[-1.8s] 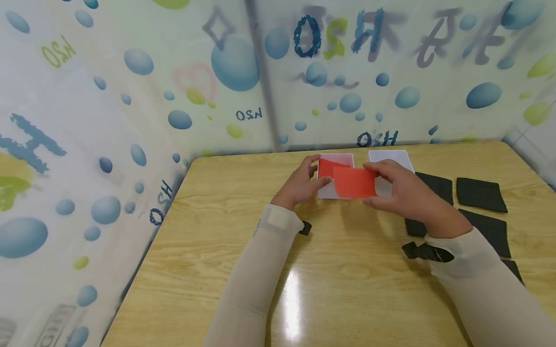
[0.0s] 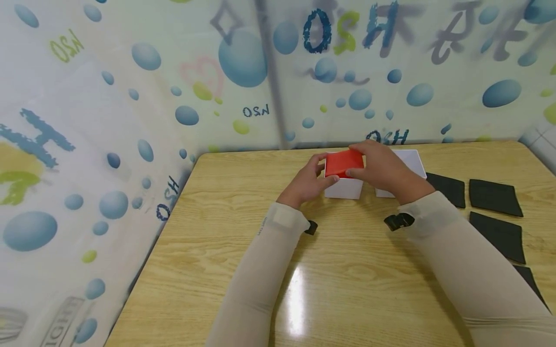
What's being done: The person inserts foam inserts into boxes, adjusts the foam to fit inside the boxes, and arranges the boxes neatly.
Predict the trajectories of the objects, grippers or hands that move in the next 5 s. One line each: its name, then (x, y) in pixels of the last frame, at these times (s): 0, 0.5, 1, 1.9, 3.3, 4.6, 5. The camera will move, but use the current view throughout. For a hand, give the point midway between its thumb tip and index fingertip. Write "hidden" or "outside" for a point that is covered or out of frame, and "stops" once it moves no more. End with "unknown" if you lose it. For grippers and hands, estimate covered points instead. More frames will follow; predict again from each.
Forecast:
red foam sheet: (344, 163) (343, 164) (339, 165) (339, 165) (335, 167) (330, 169) (341, 170)
right hand: (344, 160) (341, 166) (340, 176) (339, 188) (335, 186) (330, 183) (336, 188)

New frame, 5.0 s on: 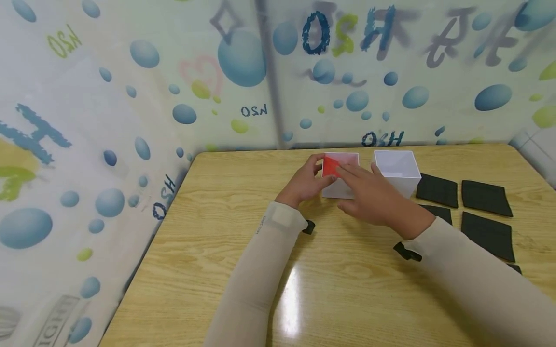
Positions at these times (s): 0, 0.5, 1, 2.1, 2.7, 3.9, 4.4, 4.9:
black foam sheet: (516, 269) (516, 269) (516, 269) (516, 269) (516, 269) (512, 284) (507, 283) (507, 274)
left hand: (326, 165) (326, 165) (326, 160) (396, 166) (386, 162) (383, 162) unknown
right hand: (334, 188) (369, 206) (407, 217) (481, 239) (505, 268) (505, 293) (503, 293) (503, 282)

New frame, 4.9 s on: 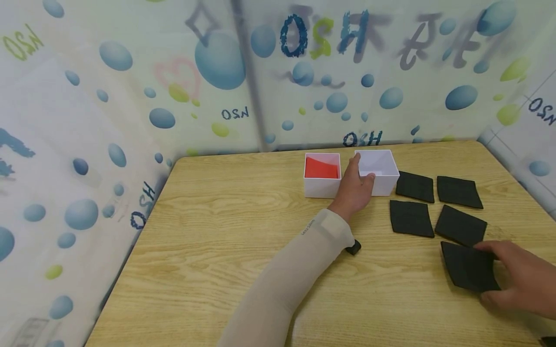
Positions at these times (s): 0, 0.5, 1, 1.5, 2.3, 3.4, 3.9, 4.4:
black foam sheet: (470, 267) (460, 247) (442, 224) (422, 193) (392, 167) (377, 163) stops
right hand: (476, 271) (459, 250) (443, 225) (424, 197) (397, 168) (380, 161) stops

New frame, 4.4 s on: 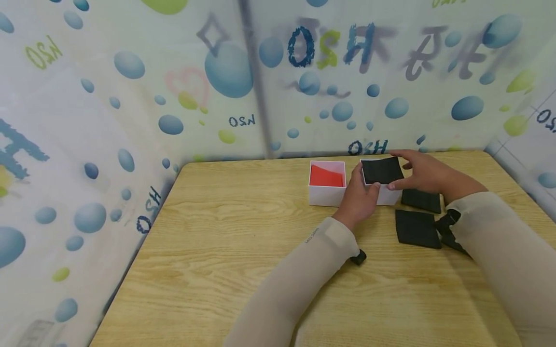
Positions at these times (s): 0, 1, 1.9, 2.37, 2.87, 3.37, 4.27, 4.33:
black foam sheet: (417, 228) (417, 228) (417, 228) (417, 228) (416, 228) (415, 229) (418, 220) (419, 217)
right hand: (383, 169) (379, 193) (422, 212) (423, 229) (419, 231) (417, 232) (424, 220) (425, 217)

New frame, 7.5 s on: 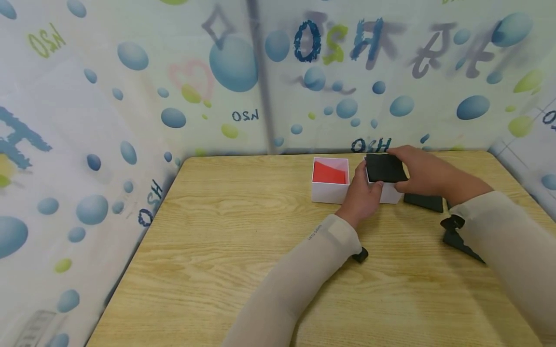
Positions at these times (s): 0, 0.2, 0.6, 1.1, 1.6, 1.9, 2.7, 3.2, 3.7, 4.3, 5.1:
right hand: (387, 168) (384, 171) (380, 177) (378, 183) (376, 186) (377, 186) (376, 187) stops

